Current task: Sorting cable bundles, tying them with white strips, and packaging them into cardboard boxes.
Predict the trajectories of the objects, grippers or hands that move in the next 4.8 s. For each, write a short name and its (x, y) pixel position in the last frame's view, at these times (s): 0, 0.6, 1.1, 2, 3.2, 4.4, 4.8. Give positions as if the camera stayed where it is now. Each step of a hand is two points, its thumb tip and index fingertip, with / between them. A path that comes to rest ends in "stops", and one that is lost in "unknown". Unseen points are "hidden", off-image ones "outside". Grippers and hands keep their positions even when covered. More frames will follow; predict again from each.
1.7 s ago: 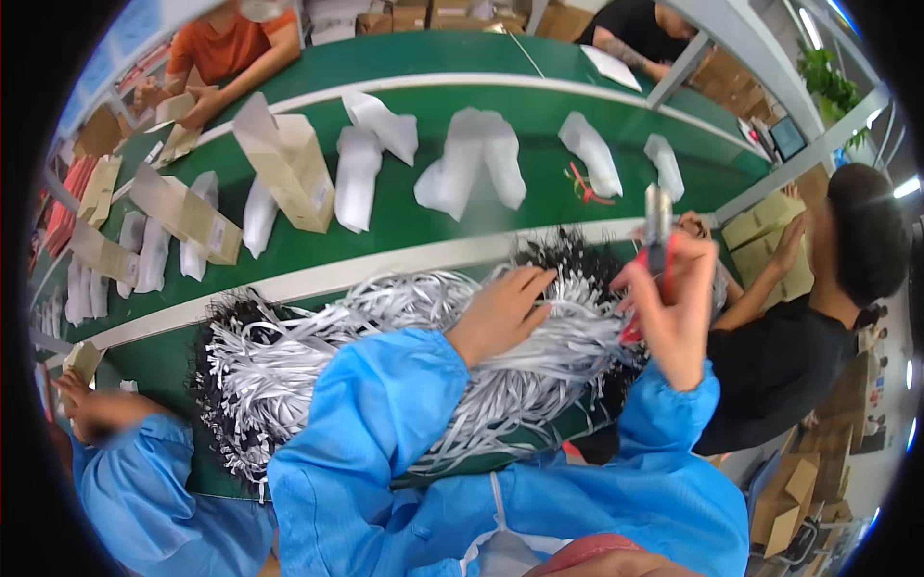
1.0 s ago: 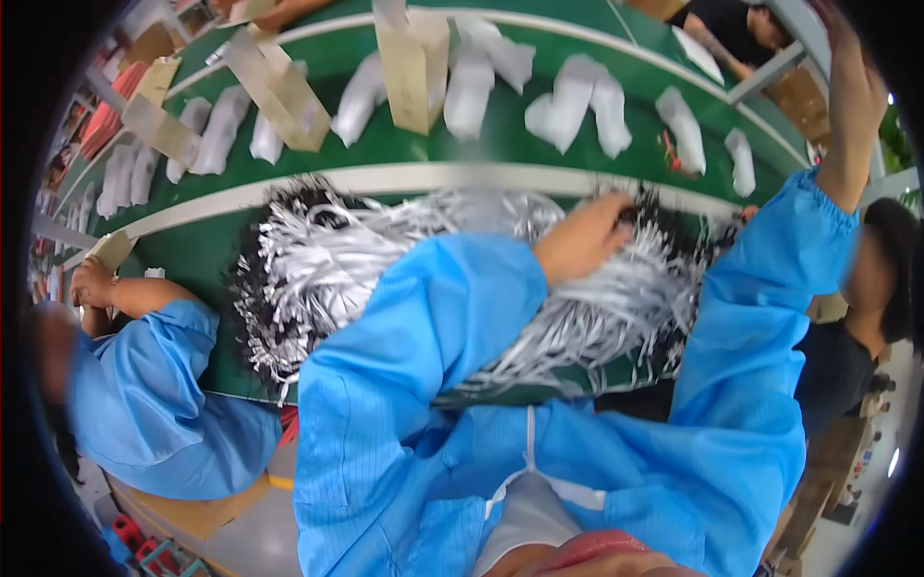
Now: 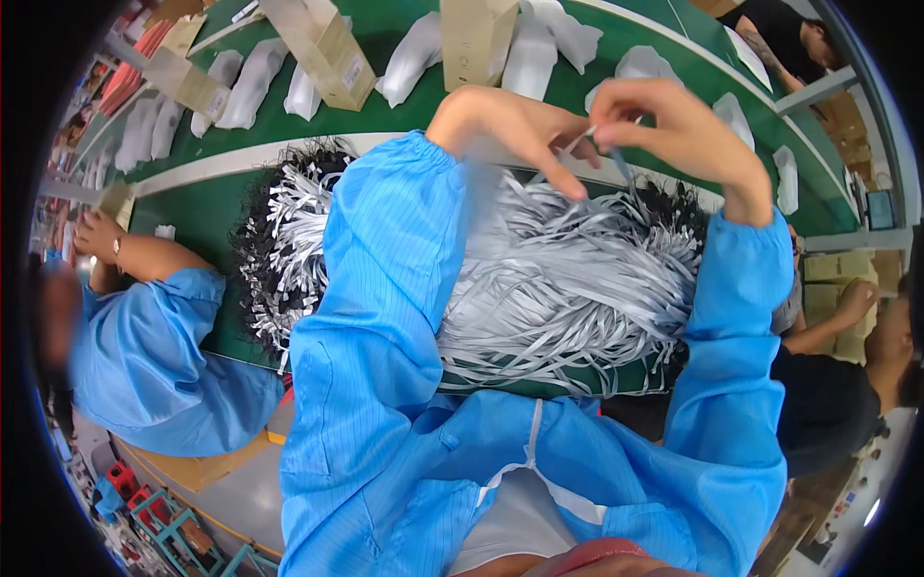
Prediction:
silver ribbon lanyard: (595, 140) (671, 11) (543, 29) (643, 11) hidden hidden hidden
silver ribbon lanyard: hidden hidden hidden hidden hidden (602, 45) (566, 62)
small tan cardboard box: (476, 40) (476, 40) (476, 40) (476, 40) (557, 72) (617, 61) (617, 61)
left hand: (573, 207)/(601, 162) outside/(525, 57) outside (544, 25)/outside (517, 91)/(507, 20) (464, 30)/(467, 30) (534, 174)/(541, 171)

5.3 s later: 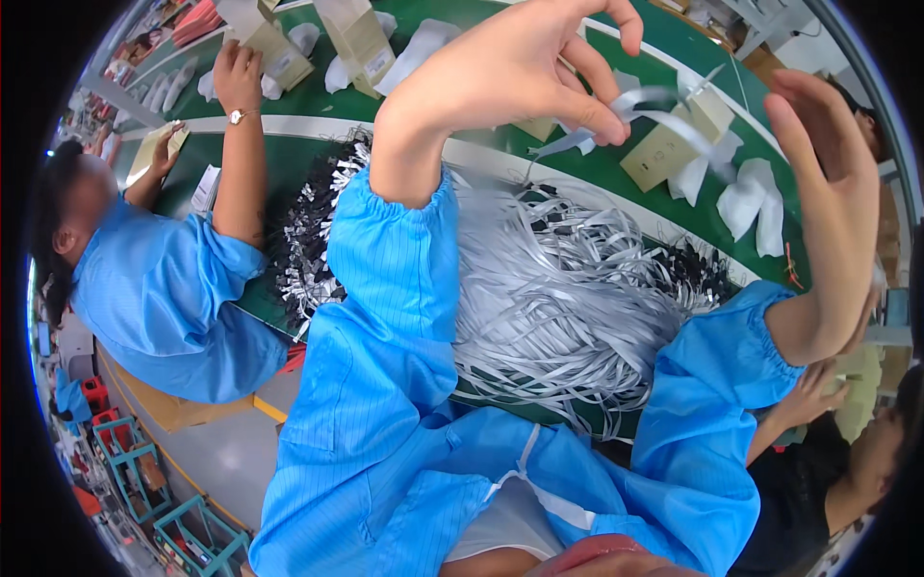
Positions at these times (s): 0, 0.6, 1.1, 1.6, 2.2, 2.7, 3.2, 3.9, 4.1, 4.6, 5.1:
silver ribbon lanyard: (642, 108) (571, 42) (698, 106) (731, 83) (719, 65) (651, 41) hidden hidden hidden hidden hidden
silver ribbon lanyard: hidden hidden hidden hidden hidden hidden hidden hidden (620, 183) (614, 94) (495, 100)
small tan cardboard box: (537, 125) (537, 125) (537, 125) (598, 70) (632, 127) (627, 112) (633, 112) (715, 168) stops
left hand: (617, 135)/(639, 64) (593, 24)/outside (681, 121)/(670, 89) (639, 71)/outside (680, 137)/(608, 2) (674, 133)/(603, 6) (676, 130)/(606, 2) (596, 200)/(609, 185) (606, 175)/(609, 166) (589, 12)/(601, 9) outside
right hand: (779, 97)/(773, 81) (590, 85)/(562, 88) (743, 35)/(722, 54) (758, 43)/(739, 46) (755, 33)/(733, 30) (661, 32)/(667, 39) (684, 56)/(694, 55) (725, 62)/(742, 56) (737, 57)/(744, 48) (616, 217)/(600, 187) (617, 240)/(605, 218)

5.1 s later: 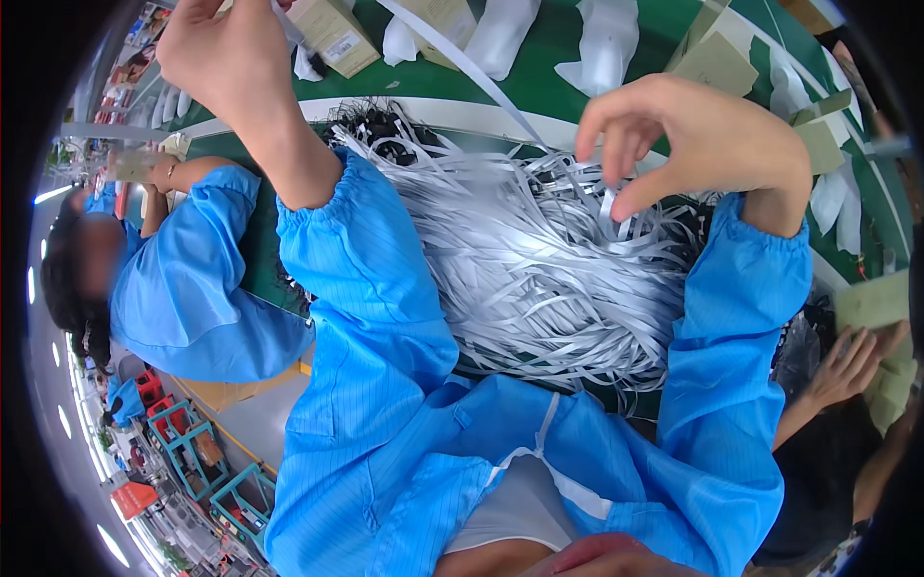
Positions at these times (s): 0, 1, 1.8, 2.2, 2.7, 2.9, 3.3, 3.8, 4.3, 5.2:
silver ribbon lanyard: (455, 58) (732, 73) (591, 25) (599, 28) (639, 54) (624, 52) (556, 42) (645, 53) (637, 30) outside
left hand: outside (645, 179)/(641, 171) (606, 28)/outside (587, 25)/outside (612, 116)/(638, 63) (586, 104)/(603, 92) (534, 42)/(536, 40) (593, 74)/(592, 53) (616, 78)/(594, 72) outside/(570, 1)

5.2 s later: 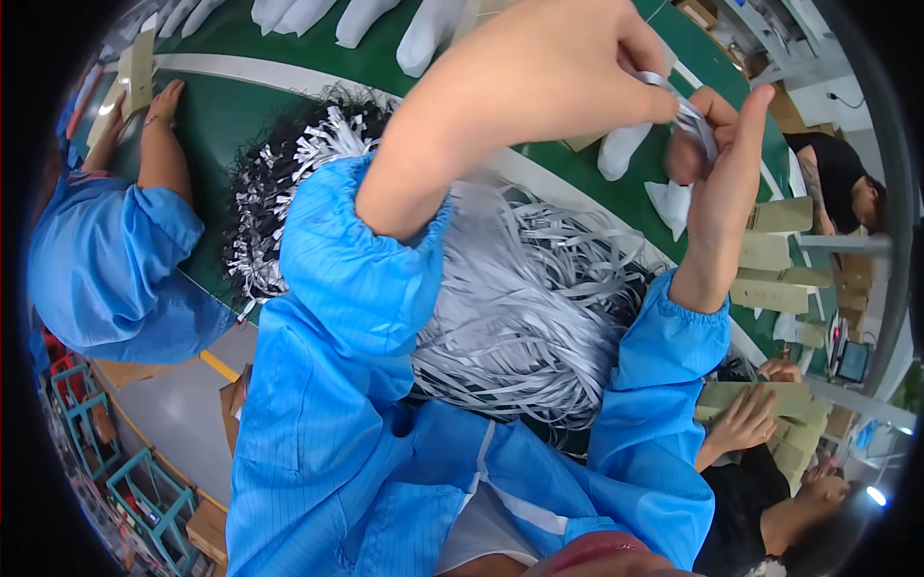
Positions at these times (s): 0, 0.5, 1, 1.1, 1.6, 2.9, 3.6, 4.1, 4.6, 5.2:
silver ribbon lanyard: (687, 115) (743, 186) (769, 147) (767, 146) hidden hidden hidden hidden hidden hidden
silver ribbon lanyard: hidden hidden hidden hidden hidden (674, 136) (760, 167) (803, 225) (772, 201) (708, 125)
small tan cardboard box: (585, 140) (635, 115) (668, 100) (685, 109) (676, 113) (720, 165) stops
left hand: (686, 102)/(653, 107) (722, 107)/(715, 90) (664, 102)/(673, 25) (678, 133)/(685, 51) (673, 151)/(674, 45) (659, 108)/(676, 102) (653, 151)/(666, 96) (664, 255)/(717, 235) (756, 215)/(738, 160) (763, 51)/(755, 41)
right hand: (759, 86)/(677, 113) (806, 134)/(800, 150) (829, 142)/(795, 133) (835, 148)/(793, 131) (703, 78)/(692, 72) (644, 224)/(642, 193) (708, 238)/(708, 222) (893, 270)/(876, 270) unknown

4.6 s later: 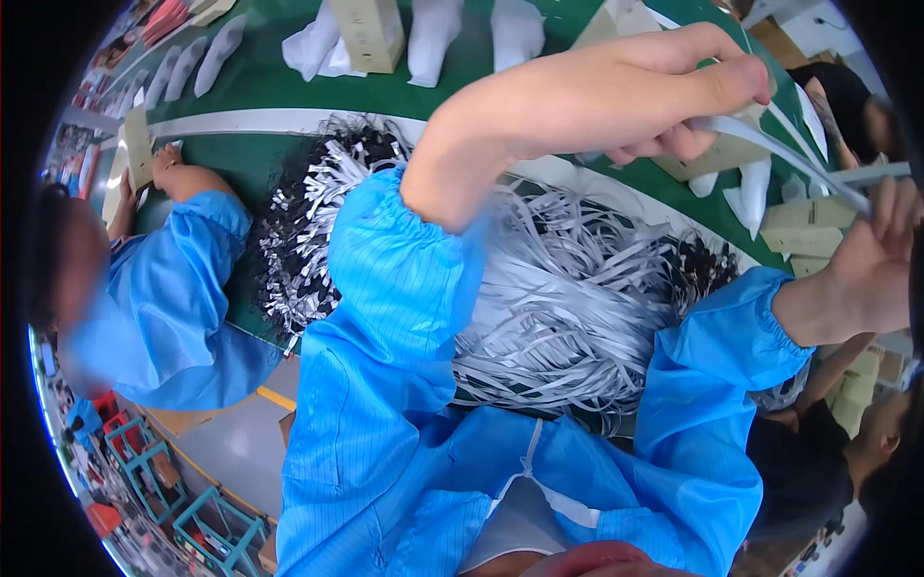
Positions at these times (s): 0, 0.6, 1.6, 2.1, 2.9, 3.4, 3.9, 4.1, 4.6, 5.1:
silver ribbon lanyard: (780, 147) (691, 79) (769, 91) (668, 5) hidden hidden hidden hidden hidden hidden
silver ribbon lanyard: hidden hidden hidden hidden hidden (654, 130) (583, 105) (603, 93) (723, 155) (770, 88)
small tan cardboard box: (621, 26) hidden (686, 55) (658, 80) (649, 106) (786, 174) stops
left hand: (763, 168)/(736, 109) outside (688, 87)/outside (669, 125)/(643, 3) (605, 189)/(606, 169) (630, 82)/(659, 70) outside outside (660, 231)/(693, 188) (663, 162)/(662, 154)

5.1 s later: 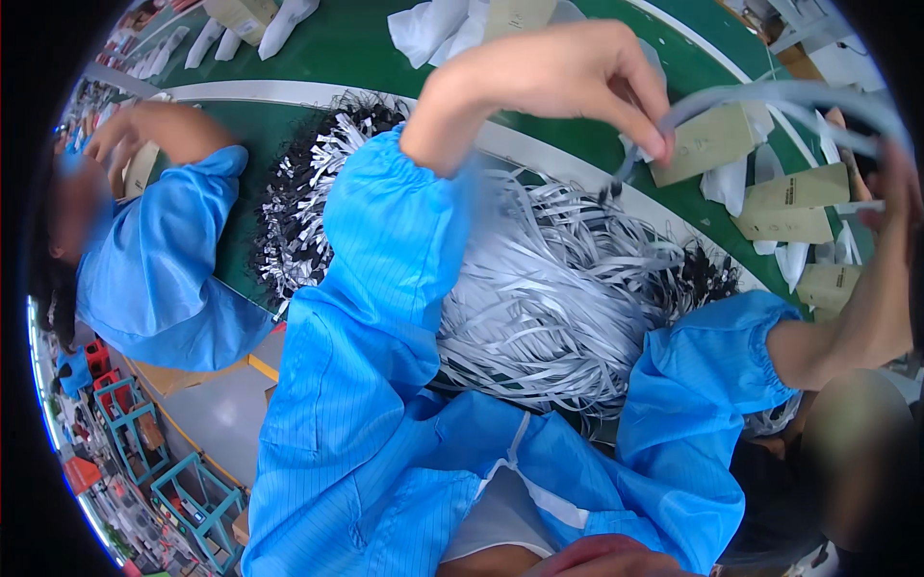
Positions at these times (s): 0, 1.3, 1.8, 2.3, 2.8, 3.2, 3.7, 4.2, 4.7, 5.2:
silver ribbon lanyard: (772, 95) (573, 0) (689, 71) (722, 108) hidden hidden hidden hidden hidden hidden
silver ribbon lanyard: hidden hidden hidden hidden hidden hidden hidden hidden (688, 225) (695, 166)
small tan cardboard box: (520, 17) (520, 17) (520, 17) (520, 17) (679, 84) (640, 40) (630, 78) (624, 78) (658, 32) (658, 32)
left hand: (659, 162)/(660, 155) outside (672, 103)/(651, 101) (630, 25)/outside (675, 118)/outside (656, 97)/outside (607, 113)/(601, 46) (597, 208)/(599, 194) (702, 182)/(707, 163) (660, 98)/(677, 93)
right hand: (890, 174)/(886, 145) (577, 68)/(580, 90) (734, 28)/(712, 34) (796, 48)/(766, 65) (765, 30)/(729, 43) (784, 31)/(750, 6) (650, 63)/(661, 55) (652, 78)/(658, 57) (731, 138)/(674, 19) (659, 207)/(666, 177)

